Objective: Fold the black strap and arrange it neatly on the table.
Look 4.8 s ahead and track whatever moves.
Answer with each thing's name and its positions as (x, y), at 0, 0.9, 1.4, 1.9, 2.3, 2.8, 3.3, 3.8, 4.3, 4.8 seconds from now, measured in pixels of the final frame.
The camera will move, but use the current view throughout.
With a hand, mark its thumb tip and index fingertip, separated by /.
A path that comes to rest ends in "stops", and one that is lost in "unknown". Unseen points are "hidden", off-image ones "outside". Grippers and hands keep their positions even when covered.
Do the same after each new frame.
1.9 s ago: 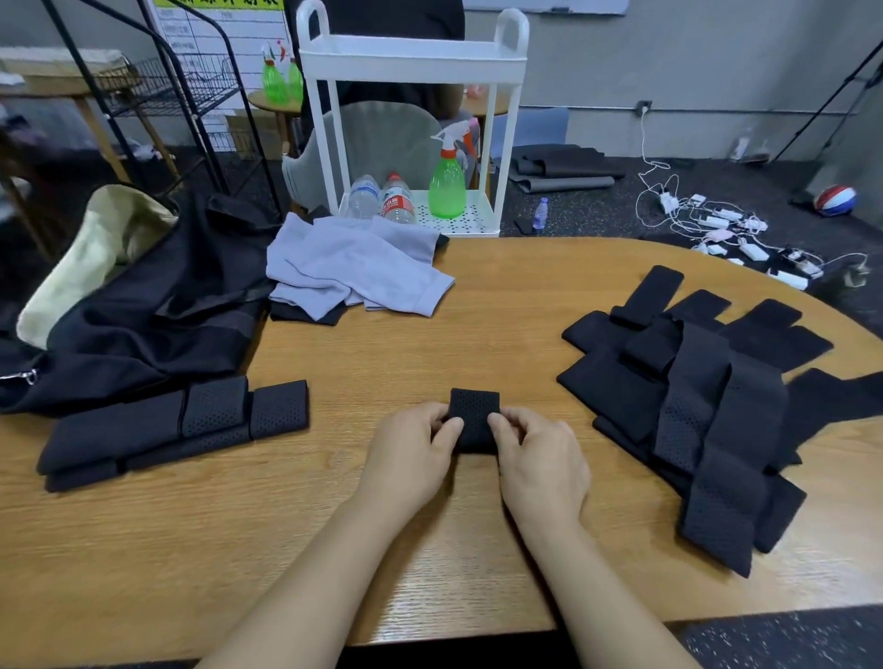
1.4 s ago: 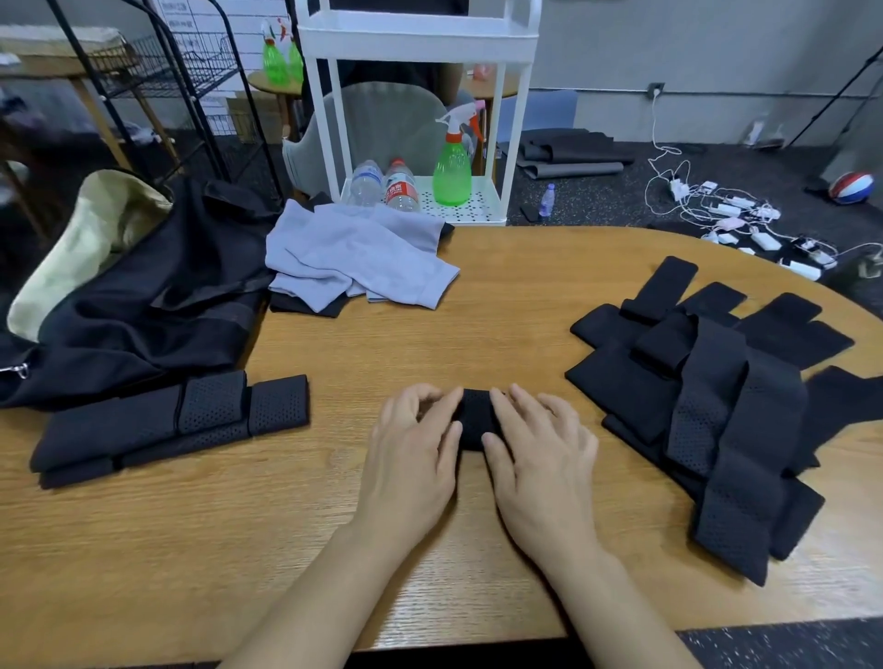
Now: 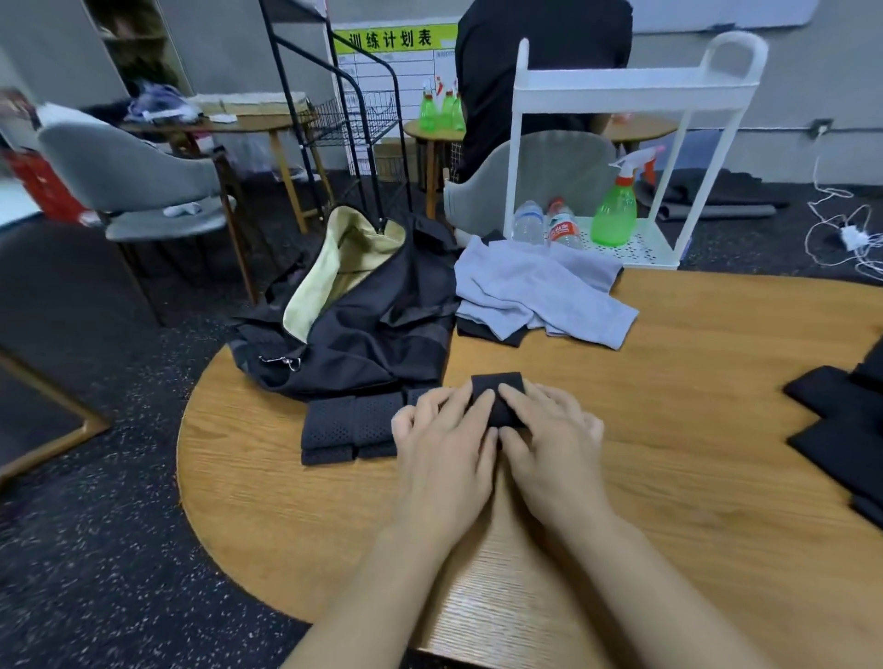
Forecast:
black strap: (497, 397) (479, 406) stops
black strap: outside outside outside outside outside (861, 452) (772, 479) (745, 481) (721, 462) (748, 474)
left hand: (490, 429)/(491, 403) (466, 440)/(472, 413) (669, 457)/(655, 425) (785, 519)/(758, 485) (777, 520)/(739, 489) (723, 514)/(704, 482) (693, 492)/(679, 461) (724, 567)/(734, 554) (714, 553)/(740, 550) (712, 550)/(745, 546)
right hand: (506, 432)/(493, 396) (491, 460)/(473, 410) (724, 485)/(726, 423) outside outside (794, 533)/(791, 543) (792, 494)/(772, 494) (797, 546)/(715, 514) (735, 441)/(693, 402) (780, 421)/(737, 392)

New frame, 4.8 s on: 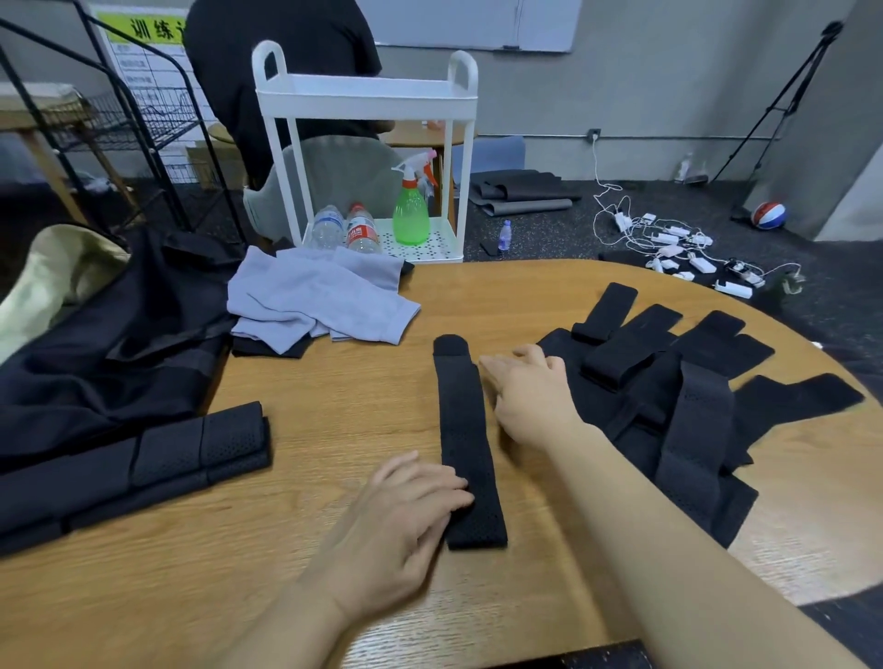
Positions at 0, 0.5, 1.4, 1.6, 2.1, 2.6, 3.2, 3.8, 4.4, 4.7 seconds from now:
black strap: (465, 439) (466, 438) (466, 423) (467, 424) (465, 442) (459, 449) (449, 431) (452, 428) (464, 475) (472, 465)
left hand: (444, 515)/(474, 501) (426, 524)/(466, 460) (455, 459)/(449, 412) (452, 463)/(457, 440) (469, 515)/(463, 450) (454, 512)/(456, 462) (437, 457)/(435, 476) (440, 463)/(450, 441) (450, 537)/(455, 507) (454, 501)/(465, 470)
right hand: (508, 384)/(482, 365) (527, 541)/(483, 463) (481, 456)/(485, 432) (480, 471)/(481, 446) (482, 505)/(475, 481) (487, 506)/(481, 471) (484, 447)/(482, 441) (485, 487)/(468, 457) (497, 533)/(473, 490) (498, 518)/(487, 487)

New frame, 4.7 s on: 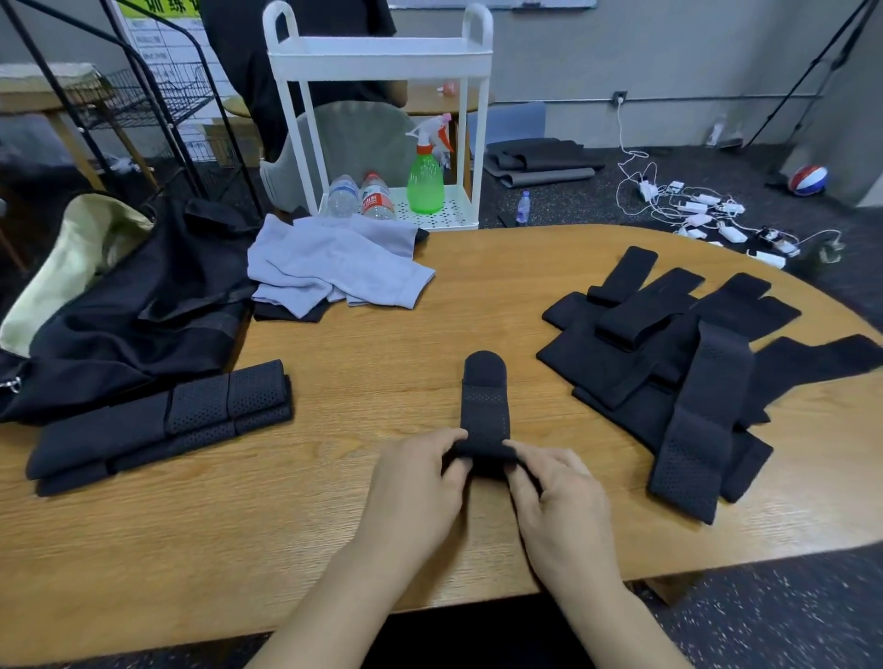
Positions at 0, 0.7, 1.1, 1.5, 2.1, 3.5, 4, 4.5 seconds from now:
black strap: (484, 418) (478, 403) (476, 402) (473, 414) (466, 435) (458, 413) (462, 422) (336, 439)
left hand: (467, 452)/(477, 424) (469, 420)/(465, 428) (482, 447)/(480, 392) (472, 453)/(479, 402) (451, 448)/(468, 432) (444, 420)/(452, 389) (455, 438)/(453, 393) (314, 458)/(317, 415)
right hand: (509, 469)/(499, 439) (500, 430)/(505, 411) (493, 447)/(486, 406) (491, 468)/(477, 420) (488, 447)/(475, 427) (457, 446)/(463, 420) (464, 440)/(458, 397) (330, 468)/(320, 432)

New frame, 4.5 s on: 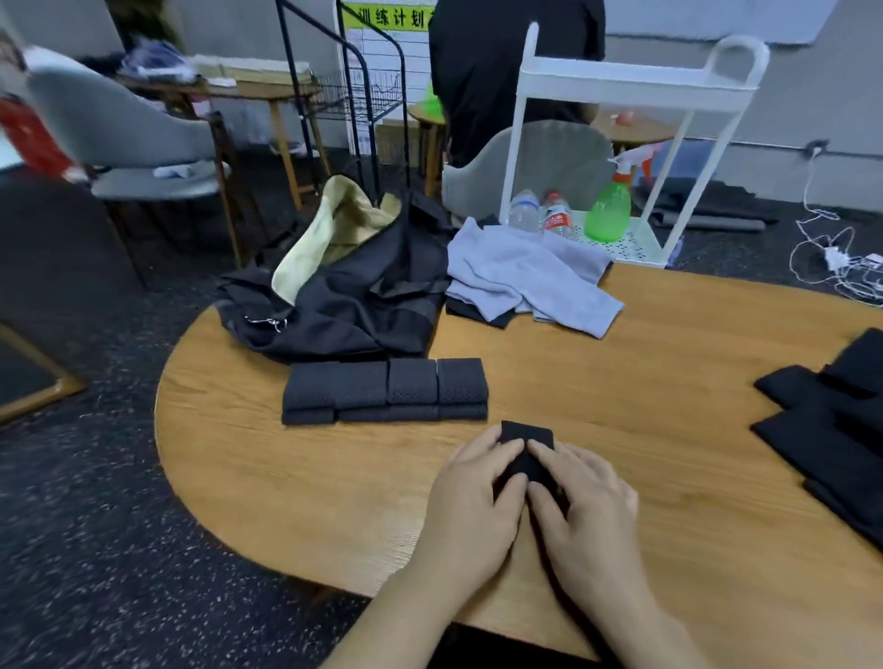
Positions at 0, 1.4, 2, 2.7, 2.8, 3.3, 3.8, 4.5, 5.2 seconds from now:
black strap: (526, 452) (355, 371) (362, 372) stops
black strap: outside outside outside outside outside (878, 504) (670, 468) (696, 470) (678, 465)
left hand: (520, 468)/(524, 425) (343, 392)/(354, 371) (587, 445)/(578, 411) (741, 498)/(726, 452) (724, 497)/(719, 451) (677, 487)/(674, 438) (603, 461)/(605, 418) (668, 550)/(684, 537) (683, 551)/(696, 533)
right hand: (529, 482)/(519, 443) (379, 401)/(380, 376) (613, 454)/(608, 434) (880, 606)/outside outside (720, 623)/(744, 547) (647, 603)/(639, 532) (728, 534)/(670, 507) (702, 422)/(657, 388)

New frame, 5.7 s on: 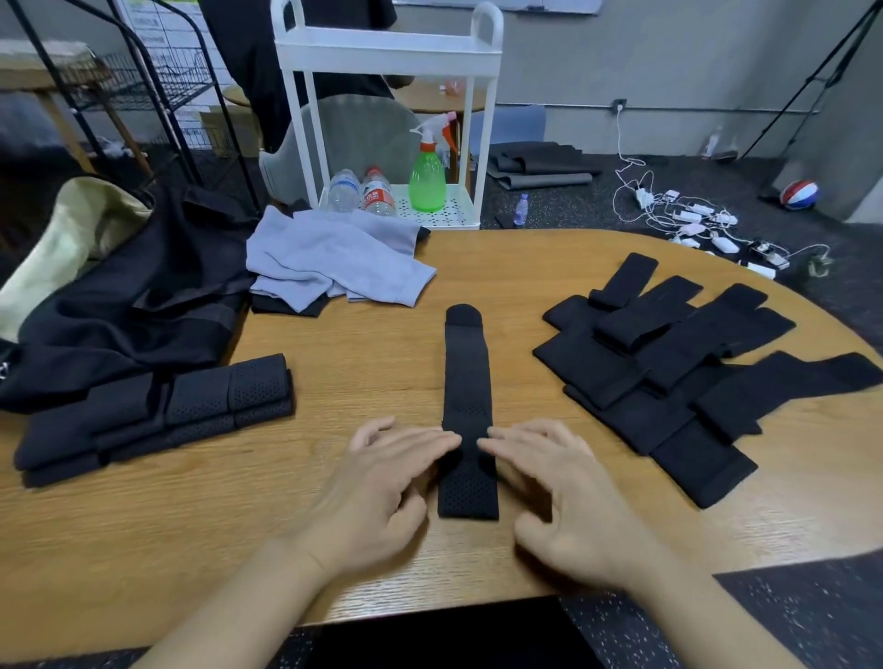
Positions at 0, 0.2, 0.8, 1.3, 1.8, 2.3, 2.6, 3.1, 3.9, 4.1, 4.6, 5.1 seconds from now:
black strap: (468, 410) (469, 405) (475, 387) (479, 382) (475, 396) (479, 420) (480, 405) (469, 397) (471, 416) (468, 422) (462, 405) (452, 395)
left hand: (414, 485)/(460, 435) (437, 481)/(457, 404) (462, 417)/(453, 362) (466, 411)/(468, 383) (479, 480)/(466, 454) (480, 477)/(476, 450) (460, 443)/(451, 406) (458, 427)/(452, 418) (469, 462)/(465, 428) (472, 465)/(472, 425) (442, 416)/(447, 425) (439, 407)/(438, 409)
right hand: (520, 508)/(471, 433) (496, 495)/(474, 427) (493, 427)/(492, 395) (489, 438)/(486, 407) (500, 478)/(485, 452) (505, 475)/(488, 440) (499, 437)/(494, 423) (492, 414)/(498, 421) (487, 467)/(474, 416) (496, 457)/(483, 416) (488, 403)/(487, 405) (472, 393)/(484, 390)

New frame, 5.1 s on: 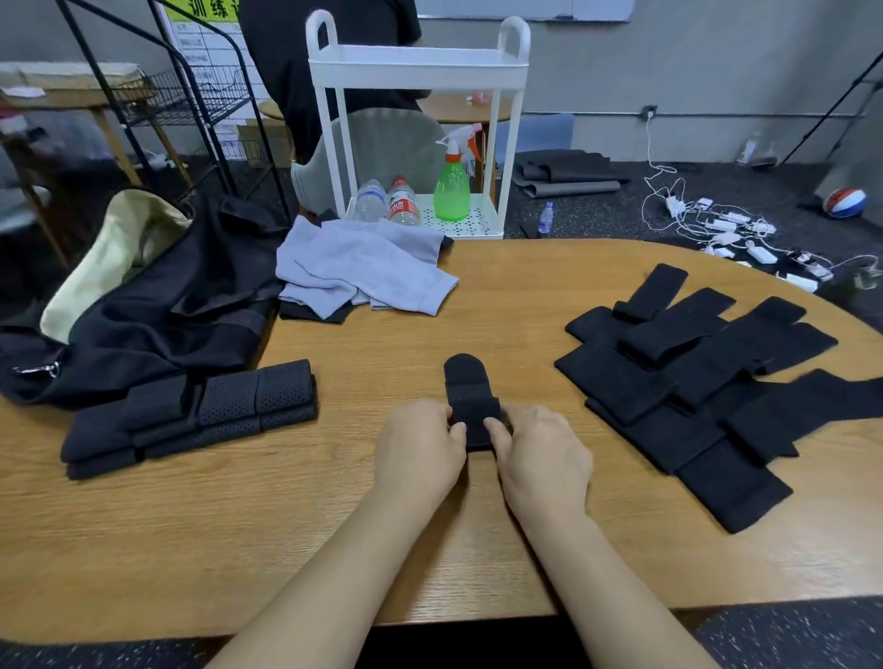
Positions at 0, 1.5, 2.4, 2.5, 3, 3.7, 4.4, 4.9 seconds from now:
black strap: (472, 406) (462, 421) (460, 412) (459, 413) (358, 424) (216, 384) stops
left hand: (458, 416)/(457, 419) (442, 412)/(446, 424) (446, 422)/(453, 392) (447, 420)/(453, 389) (340, 448)/(352, 405) (194, 421)/(210, 388) (302, 401)/(307, 376) (478, 410)/(477, 393)
right hand: (491, 404)/(504, 401) (486, 408)/(483, 414) (464, 438)/(470, 421) (461, 441)/(466, 419) (357, 453)/(357, 416) (221, 413)/(235, 393) (347, 405)/(360, 376) (566, 421)/(592, 386)

